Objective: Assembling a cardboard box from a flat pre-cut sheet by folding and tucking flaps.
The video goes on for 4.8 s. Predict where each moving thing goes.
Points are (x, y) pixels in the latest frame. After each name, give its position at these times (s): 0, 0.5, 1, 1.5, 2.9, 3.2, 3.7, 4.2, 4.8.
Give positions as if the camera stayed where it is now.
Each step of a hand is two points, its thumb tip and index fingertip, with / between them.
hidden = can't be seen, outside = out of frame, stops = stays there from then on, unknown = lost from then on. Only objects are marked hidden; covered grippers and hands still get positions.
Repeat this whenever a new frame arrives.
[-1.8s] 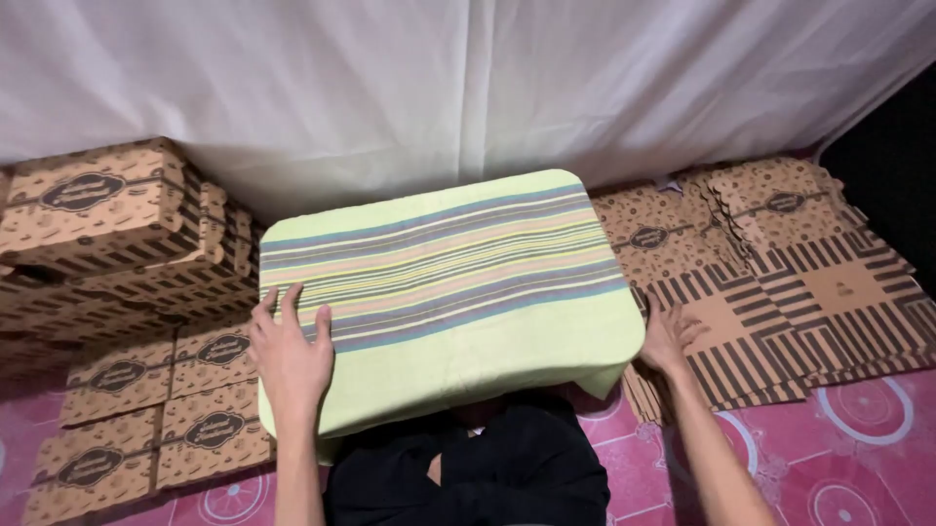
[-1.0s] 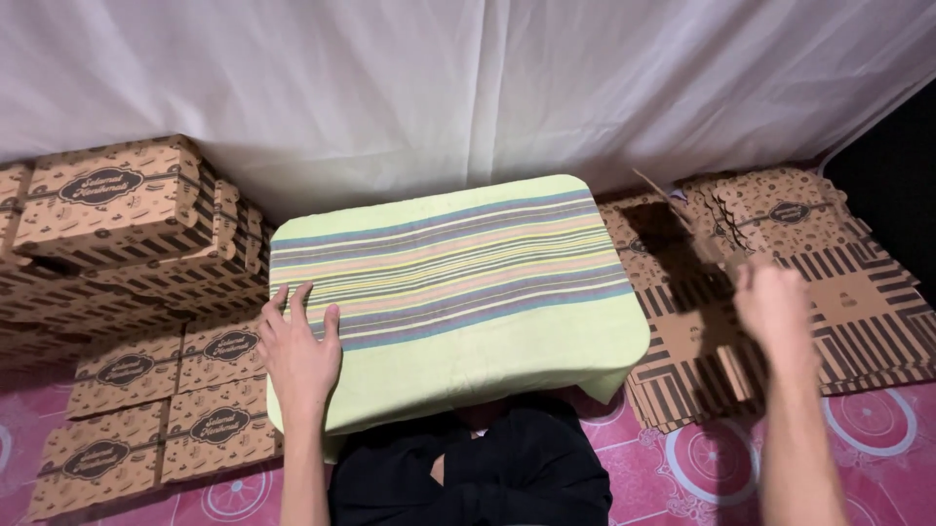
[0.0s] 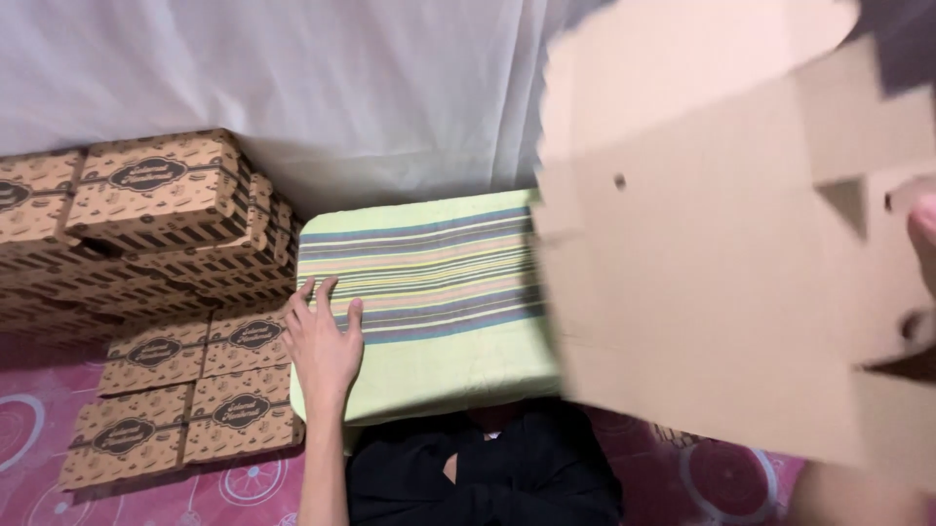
printed cardboard box blank: (569, 287) (484, 285) (475, 287) stops
left hand: (358, 299)/(335, 282) (358, 299)/(336, 280) (369, 317)/(357, 342) (387, 323)/(416, 323) (500, 361)/(500, 333) (493, 365)/(496, 335) (463, 393)/(467, 376) (360, 420)/(367, 387) (495, 370)/(470, 320)

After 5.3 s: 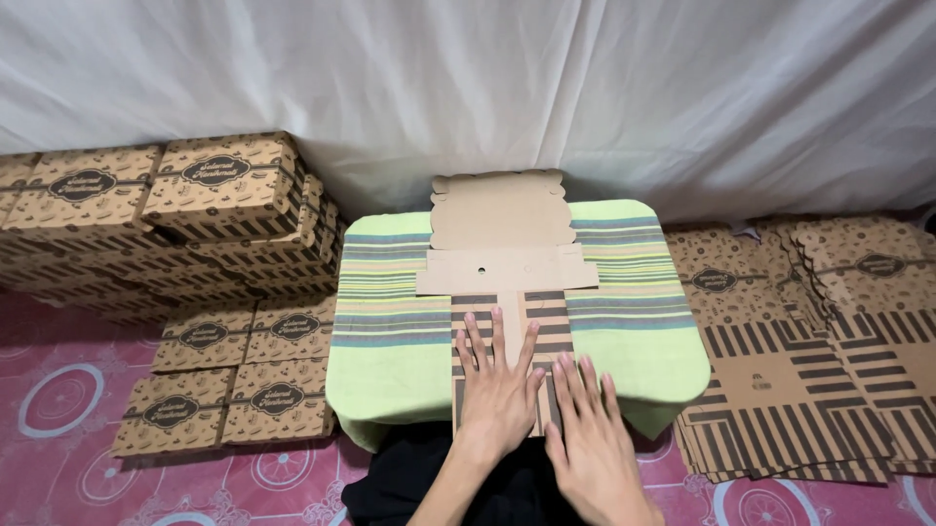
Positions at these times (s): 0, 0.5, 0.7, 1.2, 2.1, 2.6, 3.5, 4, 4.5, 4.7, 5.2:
left hand: (540, 369)/(532, 319) (542, 369)/(532, 320) (544, 368)/(532, 319) (544, 369)/(532, 319) (523, 349)/(505, 305) (489, 327)/(460, 288) (524, 310)/(472, 268) (554, 380)/(539, 288) (556, 379)/(537, 289) (556, 375)/(537, 289) (534, 294)/(508, 251)
right hand: (547, 423)/(560, 361) (551, 335)/(559, 287) (552, 344)/(561, 296) (557, 390)/(558, 337) (542, 348)/(542, 293) (545, 339)/(544, 289) (545, 329)/(542, 282) (541, 324)/(542, 283) (544, 305)/(541, 273) (544, 285)/(539, 254) (543, 282)/(542, 249)

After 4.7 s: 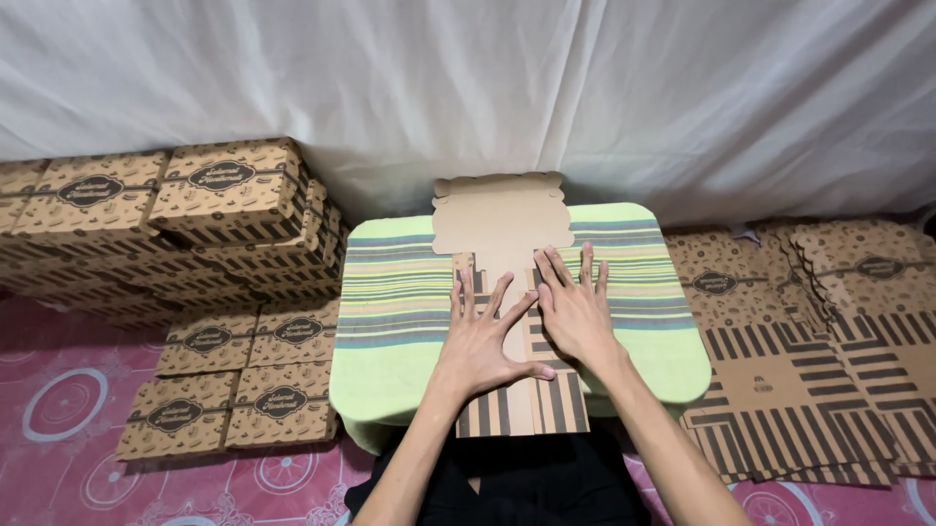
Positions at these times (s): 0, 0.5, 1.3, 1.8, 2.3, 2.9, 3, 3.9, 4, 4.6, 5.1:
printed cardboard box blank: (507, 297) (507, 294) (507, 308) (514, 339) stops
left hand: (555, 380)/(536, 294) (532, 300)/(506, 256) (464, 275)/(474, 252) (464, 275)/(466, 257) (498, 291)/(493, 268) (540, 313)/(545, 276) (551, 327)/(546, 283) (558, 338)/(543, 286) (558, 338)/(542, 287) (558, 332)/(538, 286) (513, 276)/(481, 245)
right hand: (543, 290)/(538, 260) (542, 287)/(540, 254) (546, 277)/(543, 264) (574, 276)/(562, 277) (546, 290)/(539, 283) (544, 301)/(555, 249) (547, 300)/(557, 247) (546, 304)/(547, 274) (542, 294)/(547, 265) (532, 253)/(538, 224) (548, 305)/(543, 272)

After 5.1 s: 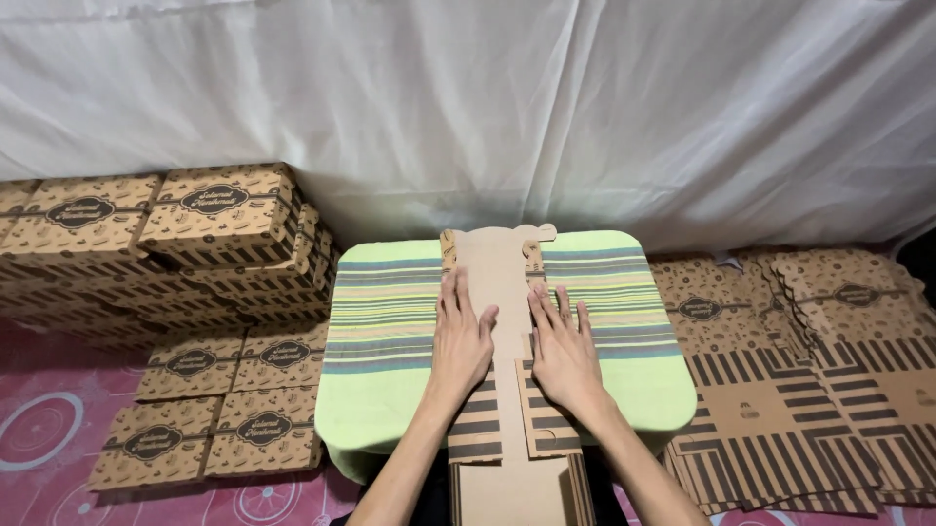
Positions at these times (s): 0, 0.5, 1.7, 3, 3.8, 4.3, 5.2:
printed cardboard box blank: (503, 367) (500, 364) (500, 359) (500, 363) (503, 361) (502, 363) (496, 315)
left hand: (500, 301)/(469, 270) (501, 264)/(450, 247) (465, 279)/(446, 251) (467, 280)/(448, 256) (468, 478)/(455, 407) (440, 495)/(454, 446) (463, 396)/(439, 351)
right hand: (535, 330)/(530, 296) (535, 331)/(530, 295) (517, 264)/(527, 226) (511, 265)/(522, 237) (569, 475)/(549, 408) (603, 469)/(579, 398) (568, 390)/(572, 358)

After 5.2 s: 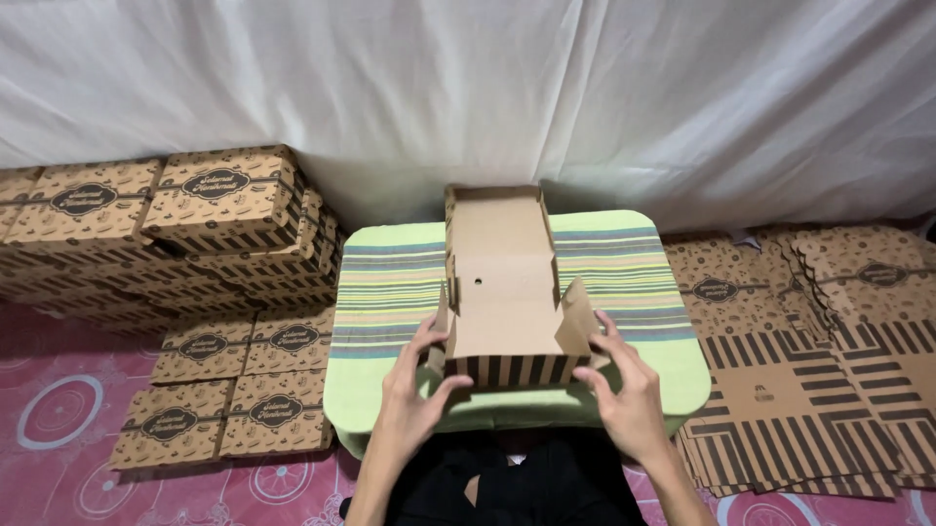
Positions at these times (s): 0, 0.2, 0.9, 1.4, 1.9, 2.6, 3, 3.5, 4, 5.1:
left hand: (473, 382)/(447, 336) (470, 383)/(450, 334) (445, 371)/(440, 348) (444, 376)/(426, 335) (444, 376)/(426, 333) (443, 376)/(427, 332) (443, 376)/(426, 333) (447, 376)/(429, 337) (446, 375)/(429, 337) (452, 377)/(453, 371)
right hand: (580, 376)/(585, 343) (579, 376)/(581, 342) (476, 404)/(448, 366) (453, 392)/(448, 363) (453, 396)/(447, 370) (455, 396)/(442, 370) (457, 395)/(442, 369) (456, 397)/(440, 367) (457, 397)/(439, 367) (454, 374)/(461, 388)

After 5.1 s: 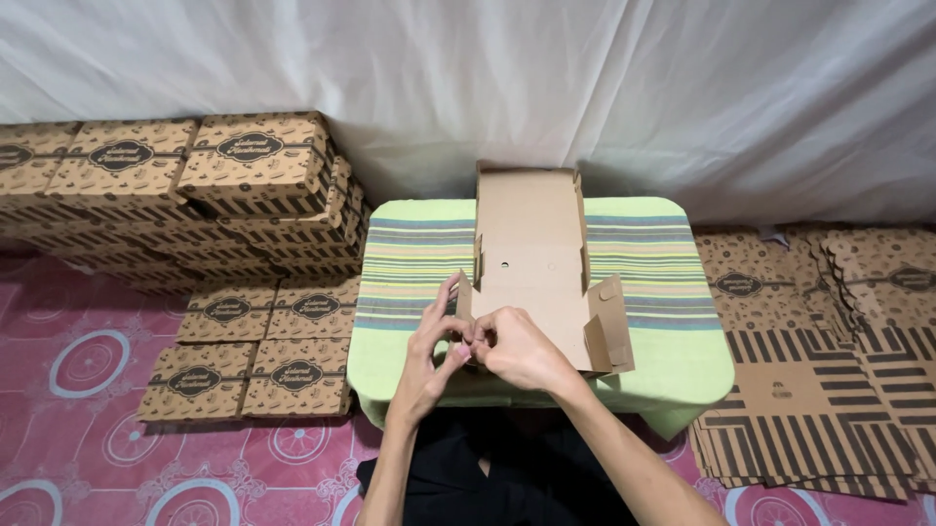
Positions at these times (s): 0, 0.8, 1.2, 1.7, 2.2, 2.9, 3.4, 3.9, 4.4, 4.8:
left hand: (473, 349)/(473, 344) (471, 351)/(468, 347) (471, 349)/(470, 358) (597, 389)/(578, 372) (607, 372)/(594, 344) (600, 376)/(601, 351) (599, 375)/(601, 353) (594, 364)/(589, 356) (590, 357)/(590, 365) (588, 358)/(579, 365)
right hand: (473, 348)/(480, 361) (492, 342)/(490, 354) (634, 333)/(638, 315) (620, 349)/(632, 319) (613, 355)/(622, 317) (612, 354)/(619, 318) (609, 355)/(620, 318) (608, 354)/(620, 320) (601, 356)/(624, 315) (593, 354)/(591, 345)

